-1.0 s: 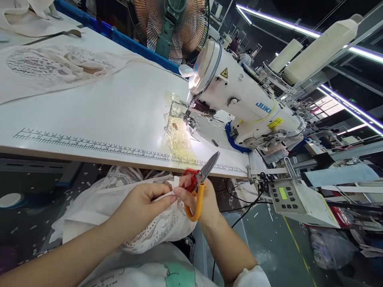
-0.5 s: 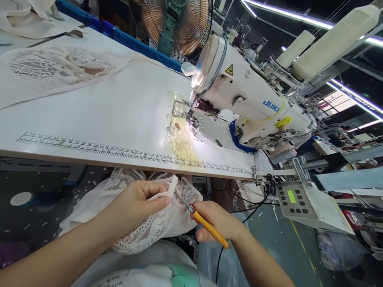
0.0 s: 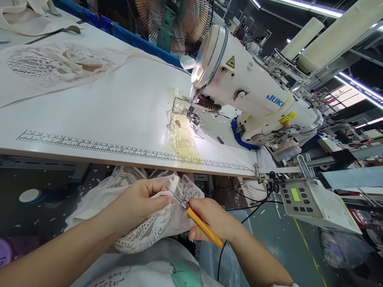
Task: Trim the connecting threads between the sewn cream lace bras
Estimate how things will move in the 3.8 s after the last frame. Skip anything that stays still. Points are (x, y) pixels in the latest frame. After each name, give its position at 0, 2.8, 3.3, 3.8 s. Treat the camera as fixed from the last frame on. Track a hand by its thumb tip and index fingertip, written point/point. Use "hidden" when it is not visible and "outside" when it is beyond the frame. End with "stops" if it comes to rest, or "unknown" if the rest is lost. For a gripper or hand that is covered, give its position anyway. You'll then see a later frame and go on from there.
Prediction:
red and orange scissors: (194, 216) (222, 228) (95, 286) (223, 221)
cream lace bra: (154, 219) (126, 251) outside (114, 254)
right hand: (183, 240)/(197, 218) (207, 229)/(209, 220) (120, 267)/(114, 278) (201, 227)/(209, 224)

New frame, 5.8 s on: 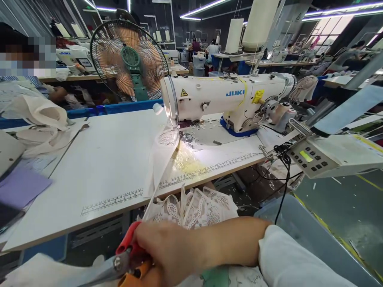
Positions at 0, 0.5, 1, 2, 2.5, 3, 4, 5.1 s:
red and orange scissors: (120, 263) (166, 231) (152, 270) outside outside (186, 231) (171, 216) hidden
cream lace bra: (54, 273) (155, 219) (126, 260) outside outside outside (174, 258) hidden
cream lace bra: (166, 143) (167, 140) (115, 163) (152, 157) stops
right hand: (137, 284)/(119, 265) (171, 243)/(168, 231) outside/(164, 272) outside outside (203, 226)/(198, 227) (188, 219)/(192, 208) unknown

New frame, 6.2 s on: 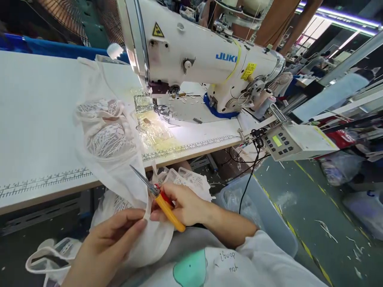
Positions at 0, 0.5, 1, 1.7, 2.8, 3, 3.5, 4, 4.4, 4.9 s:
red and orange scissors: (160, 198) (159, 199) (161, 185) (155, 187) (178, 224) (177, 225) (179, 225) (197, 221) (187, 218) (219, 184)
cream lace bra: (144, 243) (136, 244) (140, 239) (145, 239) (132, 251) (132, 253) (134, 254) (166, 256) (163, 250) (155, 230)
left hand: (149, 220)/(149, 215) (150, 222)/(153, 216) (150, 218)/(152, 214) (152, 214)/(149, 213) (149, 220)/(144, 224) (147, 221)/(142, 229) (145, 227)/(142, 238) unknown
right hand: (146, 229)/(161, 207) (142, 227)/(156, 200) (143, 216)/(157, 197) (142, 219)/(155, 197) (175, 256)/(190, 229) (173, 257)/(188, 228) (173, 248)/(186, 228) (176, 253)/(183, 227) (172, 238)/(177, 221) (201, 198)/(204, 191)

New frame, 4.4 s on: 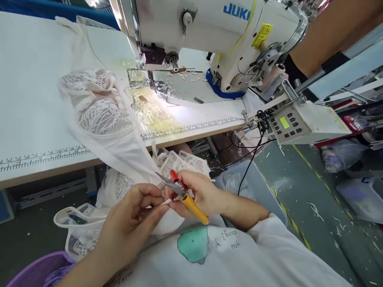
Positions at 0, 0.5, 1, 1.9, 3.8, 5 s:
red and orange scissors: (183, 195) (217, 164) (219, 165) (175, 199) (194, 189) (202, 180)
cream lace bra: (159, 223) (151, 206) (159, 207) (141, 224) hidden (157, 209)
left hand: (165, 203)/(160, 196) (136, 207)/(138, 202) (143, 218)/(146, 220) (106, 225)/(109, 225) unknown
right hand: (168, 213)/(173, 197) (198, 178)/(202, 170) (204, 173)/(209, 166) (177, 209)/(178, 201) (191, 213)/(200, 192) (188, 200)/(200, 188)

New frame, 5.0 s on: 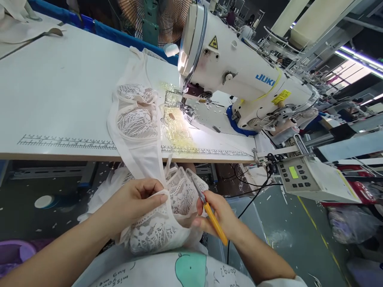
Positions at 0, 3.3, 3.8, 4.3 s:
red and orange scissors: (207, 206) (111, 200) (137, 205) (122, 183)
cream lace bra: (162, 223) (187, 187) (187, 187) hidden
cream lace bra: (136, 112) (116, 185) (111, 197) (146, 216)
cream lace bra: hidden (161, 103) (160, 106) (162, 111)
right hand: (190, 223)/(203, 214) (115, 239)/(107, 235) (138, 248)/(141, 241) (140, 189)/(146, 185)

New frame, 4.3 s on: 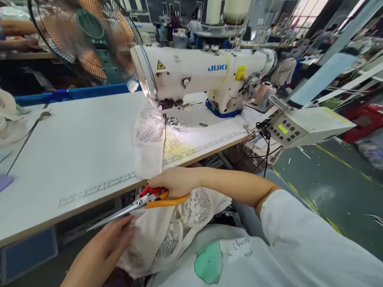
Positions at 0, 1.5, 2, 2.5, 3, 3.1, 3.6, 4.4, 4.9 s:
red and orange scissors: (142, 203) (147, 184) (184, 197) (178, 200) (181, 187) (178, 192) (211, 176) (181, 207) (201, 205)
cream lace bra: (177, 223) (180, 214) (163, 221) (159, 224) (169, 220) (173, 223) (178, 217) (166, 233) (166, 232)
left hand: (140, 234)/(139, 223) (160, 193)/(157, 192) (150, 194)/(150, 197) (152, 193)/(151, 203) (163, 202)/(165, 205) (170, 203)/(174, 207) (156, 221)/(157, 219) (146, 231)/(147, 233) (134, 219)/(132, 217)
right hand: (158, 202)/(161, 197) (157, 188)/(163, 180) (183, 215)/(198, 203) (172, 219)/(185, 207) (174, 209)/(182, 190) (174, 209)/(179, 192) (203, 185)/(206, 180) (185, 219)/(185, 209) (192, 219)/(198, 207)

